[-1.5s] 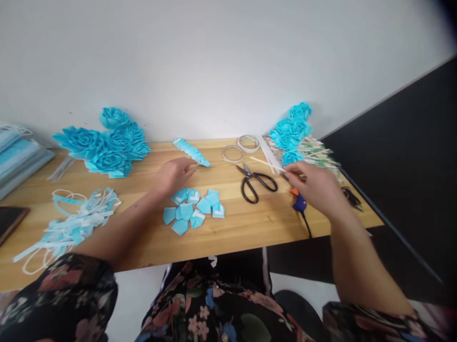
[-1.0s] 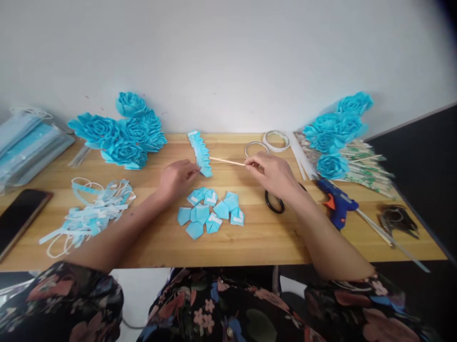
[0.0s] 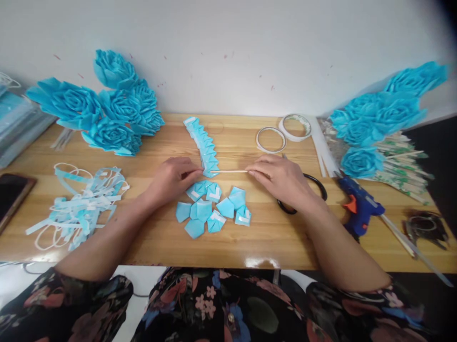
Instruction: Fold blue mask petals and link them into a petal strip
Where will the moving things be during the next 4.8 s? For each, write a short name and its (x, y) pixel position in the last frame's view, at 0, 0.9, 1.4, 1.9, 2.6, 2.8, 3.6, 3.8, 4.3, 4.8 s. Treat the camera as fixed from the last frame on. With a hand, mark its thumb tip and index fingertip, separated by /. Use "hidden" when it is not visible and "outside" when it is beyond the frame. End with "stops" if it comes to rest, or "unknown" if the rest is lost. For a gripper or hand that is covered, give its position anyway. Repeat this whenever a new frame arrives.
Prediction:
left hand: (202, 172)/(201, 176) (205, 167)/(201, 175) (198, 167)/(199, 168) (191, 172)/(199, 174) (195, 171)/(202, 172) (194, 171)/(202, 171) (190, 173)/(200, 175) (191, 173)/(200, 175) (190, 174)/(201, 175) (187, 170)/(199, 170)
right hand: (252, 170)/(246, 172) (251, 172)/(246, 178) (251, 172)/(247, 177) (252, 172)/(247, 177) (253, 169)/(248, 171) (255, 167)/(249, 166) (251, 169)/(244, 170) (256, 166)/(248, 165) (256, 164)/(248, 165) (249, 163)/(238, 162)

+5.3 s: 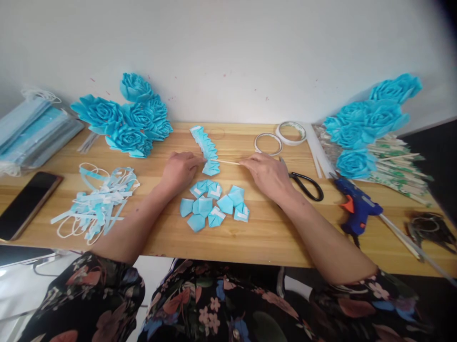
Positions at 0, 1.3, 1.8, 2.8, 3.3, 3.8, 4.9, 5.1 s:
thin wooden stick: (234, 163) (236, 151) (230, 154) (227, 151) (236, 143) (221, 130) (216, 142) (221, 139)
left hand: (195, 165)/(205, 161) (190, 160)/(202, 153) (194, 156)/(203, 150) (195, 152)/(201, 146) (189, 149)/(197, 143) (190, 144)/(191, 134) (188, 140)/(192, 135) (187, 140)/(192, 136)
right hand: (249, 164)/(240, 164) (256, 156)/(241, 152) (249, 160)/(232, 157) (243, 157)/(229, 152) (254, 153)/(239, 145) (234, 143)/(226, 138) (226, 148)/(219, 147) (233, 145)/(227, 145)

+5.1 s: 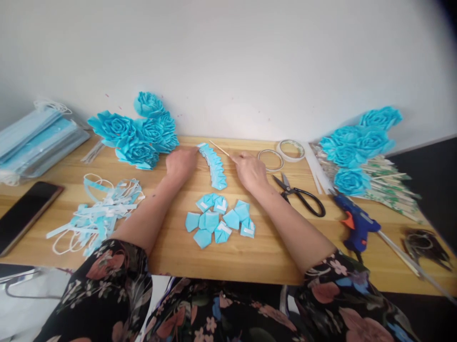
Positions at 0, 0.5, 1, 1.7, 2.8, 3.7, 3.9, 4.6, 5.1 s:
thin wooden stick: (226, 154) (228, 155) (224, 153) (220, 162) (225, 164) (224, 165) (224, 165) (229, 167) (233, 170)
left hand: (193, 154)/(197, 149) (194, 152)/(197, 148) (195, 155)/(199, 152) (194, 156)/(199, 151) (197, 159)/(201, 156) (194, 156)/(198, 152) (193, 158)/(200, 152) (201, 166)/(207, 165) (203, 166)/(209, 162)
right hand: (237, 160)/(231, 159) (240, 163)/(233, 157) (238, 166)/(226, 156) (233, 171)/(222, 167) (237, 173)/(227, 168) (240, 175)/(229, 170) (239, 175)/(228, 170) (245, 180)/(235, 170) (250, 186)/(237, 173)

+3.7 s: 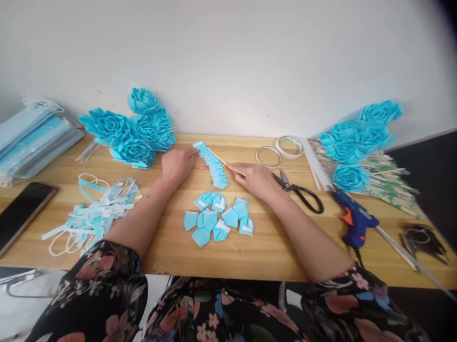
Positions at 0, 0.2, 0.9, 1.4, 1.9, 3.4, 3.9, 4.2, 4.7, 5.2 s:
blue folded petal strip: (214, 164) (213, 164) (212, 162) (213, 159) (213, 157) (202, 149) stops
thin wooden stick: (222, 162) (222, 163) (227, 165) (231, 168) (229, 170) (231, 169) (228, 171) (228, 171) (229, 171) (237, 169)
left hand: (191, 154)/(195, 150) (191, 156)/(197, 150) (199, 164)/(205, 163) (201, 164)/(207, 160) (199, 162)/(206, 159) (198, 161)/(202, 157) (203, 163)/(205, 158) (208, 164)/(206, 163) stops
right hand: (238, 173)/(227, 167) (238, 173)/(226, 167) (243, 177)/(233, 168) (248, 184)/(235, 171) (244, 183)/(232, 176) (248, 184)/(235, 173) (243, 185)/(231, 177) (243, 185)/(231, 177) (245, 184)/(233, 176) (254, 184)/(242, 173)

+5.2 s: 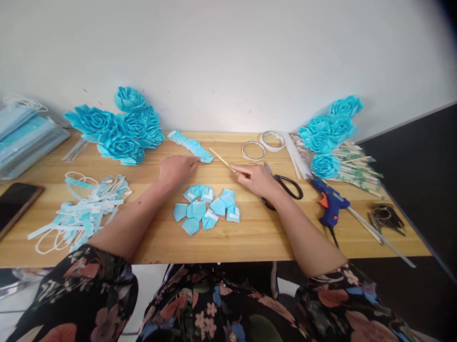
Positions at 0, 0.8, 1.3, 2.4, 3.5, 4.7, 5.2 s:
blue folded petal strip: (191, 145) (191, 145) (191, 146) (191, 146) (191, 147) (196, 151) (195, 158)
thin wooden stick: (224, 162) (223, 166) (231, 152) (225, 158) (237, 152) stops
left hand: (196, 162)/(197, 161) (195, 160)/(198, 157) (193, 164)/(200, 161) (192, 164)/(200, 162) (191, 164)/(201, 163) (191, 152)/(196, 151) (197, 152)/(205, 150)
right hand: (241, 175)/(229, 166) (239, 178)/(227, 171) (255, 159)/(243, 154) (247, 159)/(238, 158) (261, 154)/(253, 152) (217, 163)/(215, 163) (215, 166)/(209, 169)

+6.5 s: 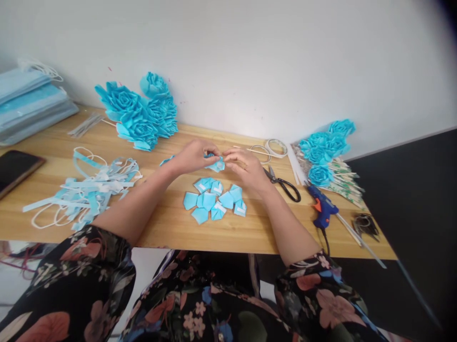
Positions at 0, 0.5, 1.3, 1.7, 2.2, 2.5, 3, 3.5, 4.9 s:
left hand: (220, 158)/(220, 160) (220, 159)/(219, 162) (220, 159)/(217, 163) (217, 157)/(214, 162) (218, 157)/(214, 163) (215, 156)/(213, 161) (215, 158)/(221, 155) (219, 156)/(222, 152) (218, 163)/(212, 168)
right hand: (226, 164)/(223, 163) (226, 166)/(221, 165) (227, 165)/(224, 162) (229, 163)/(225, 158) (226, 164)/(222, 161) (232, 163)/(227, 163) (230, 165)/(226, 159) (224, 168)/(223, 154) (220, 170)/(217, 164)

